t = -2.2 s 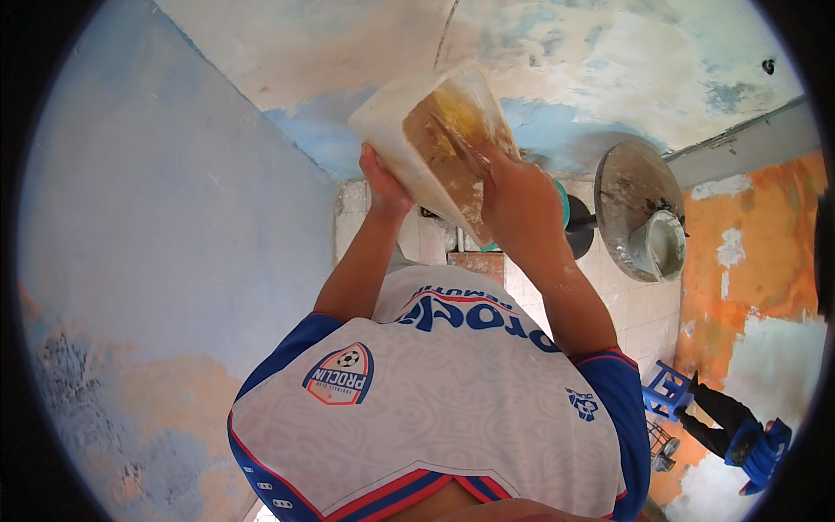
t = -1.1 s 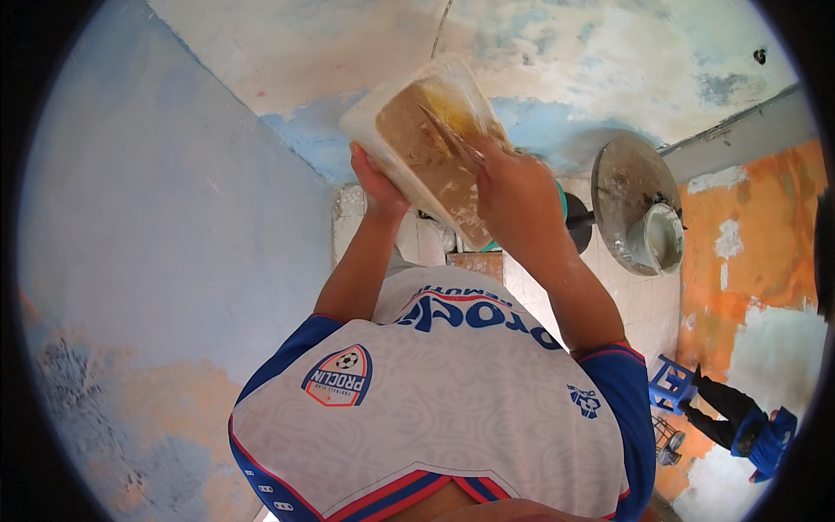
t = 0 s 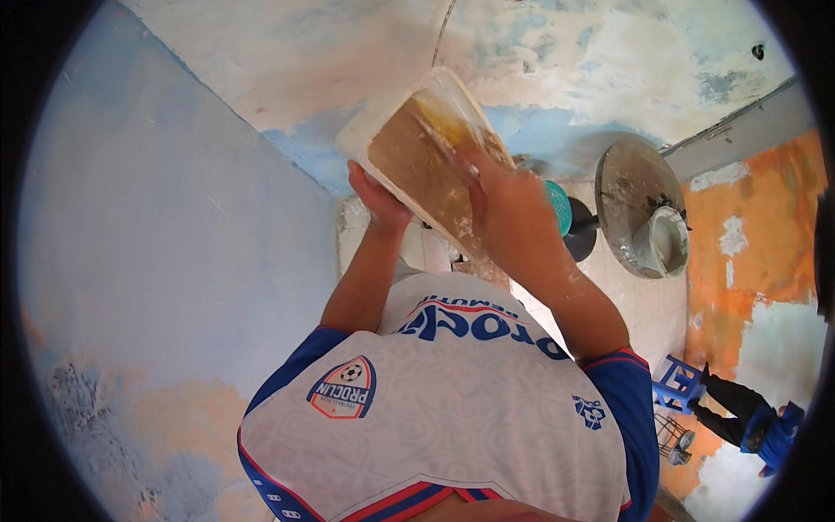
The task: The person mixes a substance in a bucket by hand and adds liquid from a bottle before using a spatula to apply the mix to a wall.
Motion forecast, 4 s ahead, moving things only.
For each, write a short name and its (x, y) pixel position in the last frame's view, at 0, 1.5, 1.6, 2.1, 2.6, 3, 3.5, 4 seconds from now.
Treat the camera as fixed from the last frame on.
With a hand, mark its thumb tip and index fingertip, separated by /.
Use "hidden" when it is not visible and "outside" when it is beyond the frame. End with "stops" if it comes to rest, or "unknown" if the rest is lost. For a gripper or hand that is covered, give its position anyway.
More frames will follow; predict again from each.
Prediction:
white rectangular plastic tub: (428, 157) (430, 159) (431, 160) (433, 151) (436, 141) (436, 155) (434, 147) (420, 145)
red spatula: (444, 144) (441, 157) (450, 146) (448, 131) (449, 125) (451, 142) (450, 128) (448, 129)
right hand: (474, 184)/(462, 158) (473, 193)/(459, 167) (477, 185)/(465, 161) (476, 165)/(463, 136) (478, 170)/(464, 136) (470, 177)/(464, 150) (472, 169)/(470, 147) (467, 164)/(462, 134)

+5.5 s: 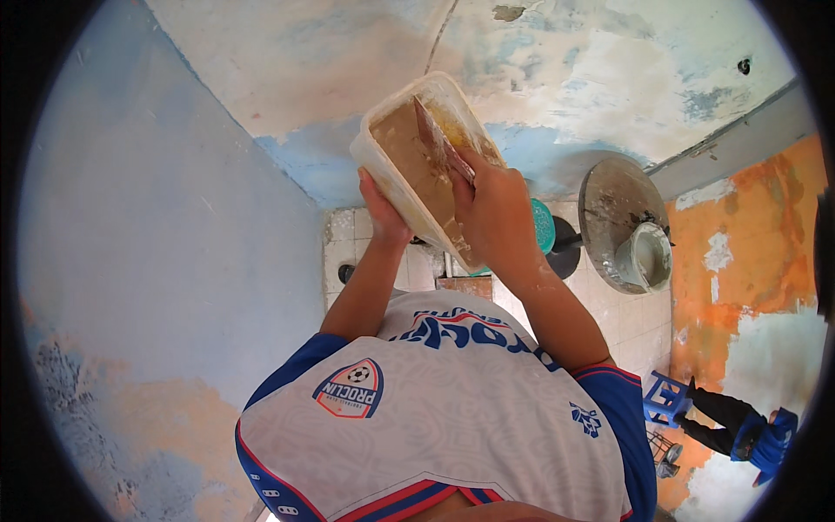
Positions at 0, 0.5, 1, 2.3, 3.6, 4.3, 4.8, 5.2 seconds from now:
white rectangular plastic tub: (428, 161) (426, 164) (421, 172) (376, 161) hidden hidden (417, 191) (431, 290)
red spatula: (440, 141) (445, 147) (430, 167) (350, 163) (311, 130) (432, 144) (458, 194) (446, 287)
left hand: (358, 168)/(391, 138) (348, 171)/(381, 138) (345, 178)/(376, 139) (304, 158)/(342, 131) unknown
right hand: (459, 173)/(457, 153) (458, 186)/(455, 161) (454, 195)/(447, 175) (379, 186)/(378, 171) (331, 146)/(330, 135) (462, 167)/(455, 164) (481, 221)/(470, 209) (469, 308)/(466, 290)

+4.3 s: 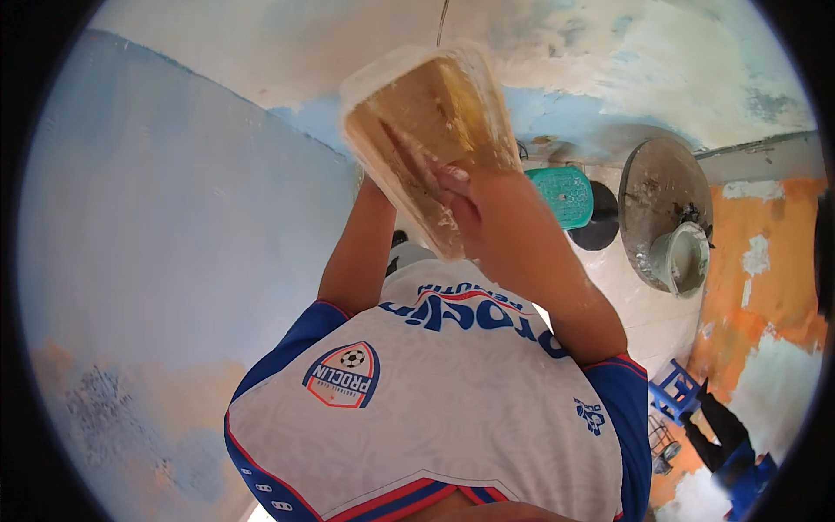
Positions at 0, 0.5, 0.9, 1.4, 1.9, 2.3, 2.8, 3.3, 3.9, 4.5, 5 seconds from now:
white rectangular plastic tub: hidden (421, 190) (439, 285) (476, 293) (574, 311) (622, 314) (637, 266) (653, 265) (688, 273) (697, 272) (694, 263)
red spatula: (421, 159) (446, 230) (441, 306) (457, 346) (603, 355) (653, 364) (662, 306) (670, 286) (718, 289) (718, 290) (719, 271)
right hand: (457, 190)/(451, 182) (470, 265)/(462, 244) (462, 332)/(463, 310) (472, 359)/(473, 346) (612, 370)/(611, 360) (659, 375)/(656, 366) (671, 317)/(665, 310) (679, 294)/(677, 285) (720, 298)/(719, 291) (723, 293)/(720, 289) (723, 281)/(718, 275)

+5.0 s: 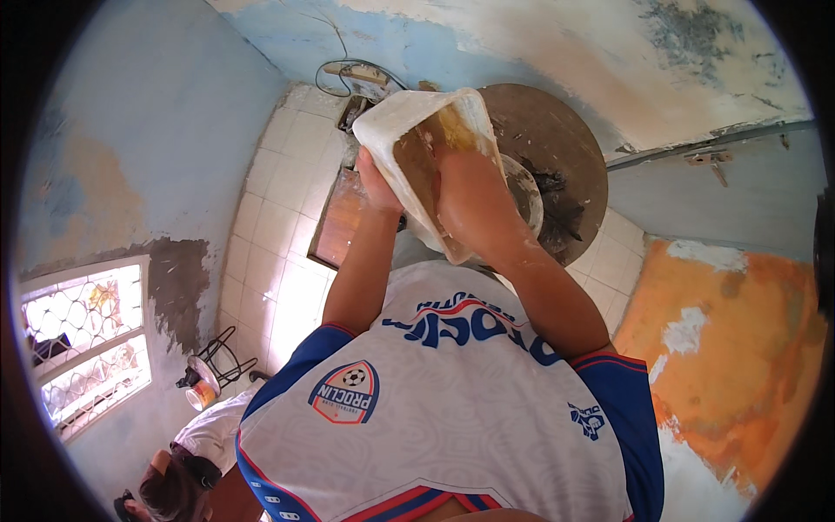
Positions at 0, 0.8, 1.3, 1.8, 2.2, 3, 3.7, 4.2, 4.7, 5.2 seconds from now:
white rectangular plastic tub: (428, 161) (397, 106) (375, 83) (368, 70) (359, 62) (389, 65) (389, 60) (391, 66) (383, 67) (387, 75)
red spatula: (429, 150) (365, 118) (344, 81) (340, 62) (335, 61) (352, 72) (362, 46) (376, 51) (361, 58) (345, 70)
left hand: (360, 139)/(401, 115) (337, 68)/(381, 58) (320, 48)/(373, 35) (323, 34)/(370, 21) (325, 31)/(371, 19) (340, 31)/(387, 23) (342, 30)/(393, 23) (337, 26)/(392, 22) (325, 35)/(379, 23) (333, 40)/(383, 31)
right hand: (443, 173)/(441, 166) (373, 116)/(377, 110) (345, 82)/(349, 76) (337, 74)/(341, 61) (333, 73)/(337, 62) (349, 81)/(355, 81) (351, 65)/(359, 69) (364, 72)/(374, 76) (354, 77)/(364, 82) (344, 88)/(354, 91)

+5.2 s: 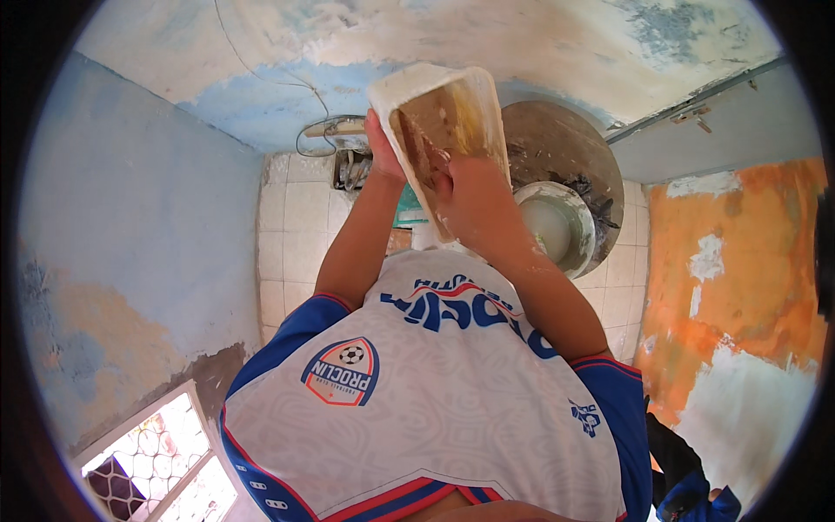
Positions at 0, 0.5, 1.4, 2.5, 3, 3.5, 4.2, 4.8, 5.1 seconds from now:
white rectangular plastic tub: (441, 138) (442, 144) (435, 140) (517, 149) (571, 153) (567, 140) stops
red spatula: (420, 149) (439, 142) (447, 133) (568, 156) stops
left hand: (367, 109)/(418, 89) (362, 117)/(413, 95) (358, 112)/(407, 89) (466, 120)/(509, 107) (514, 123)/(535, 121) (486, 153)/(480, 155) (530, 243)/(523, 224) (518, 242)/(503, 215) (520, 241)/(497, 209)
right hand: (447, 175)/(453, 175) (459, 173)/(463, 173) (460, 175)/(467, 177) (618, 177)/(612, 181) (607, 173)/(602, 174) (581, 161)/(580, 161) (552, 244)/(547, 244) (512, 240)/(513, 237) (520, 229)/(518, 230)

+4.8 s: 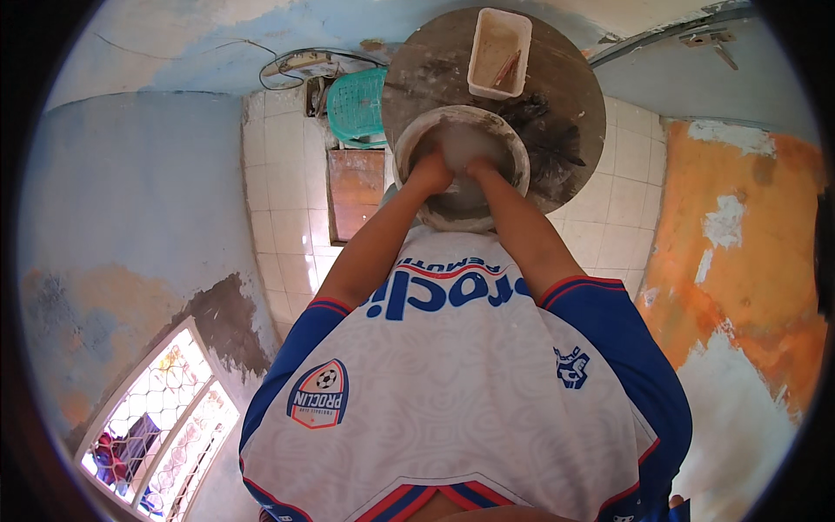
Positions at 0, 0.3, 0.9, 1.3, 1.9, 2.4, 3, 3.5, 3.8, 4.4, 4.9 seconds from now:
small plastic bottle: (457, 175) (458, 171) (460, 163) (465, 165) hidden hidden (466, 161) (472, 166) (464, 156) (463, 161) hidden
left hand: (449, 174)/(436, 142) (453, 172)/(428, 136) (463, 164)/(453, 140) (467, 168)/(455, 141) (469, 174)/(450, 140) (456, 172)/(444, 130) (456, 177)/(454, 154) (441, 157)/(447, 140) (443, 165)/(449, 144) (447, 154)/(445, 135) (485, 166)/(473, 144)
right hand: (459, 167)/(465, 164) (469, 155)/(471, 156) (458, 158)/(459, 159) (470, 170)/(474, 167) (479, 167)/(481, 165) (465, 189)/(469, 187) (458, 175)/(473, 156) (463, 173)/(481, 160) (469, 180)/(483, 164) (482, 192)/(479, 178) (557, 151)/(560, 146)

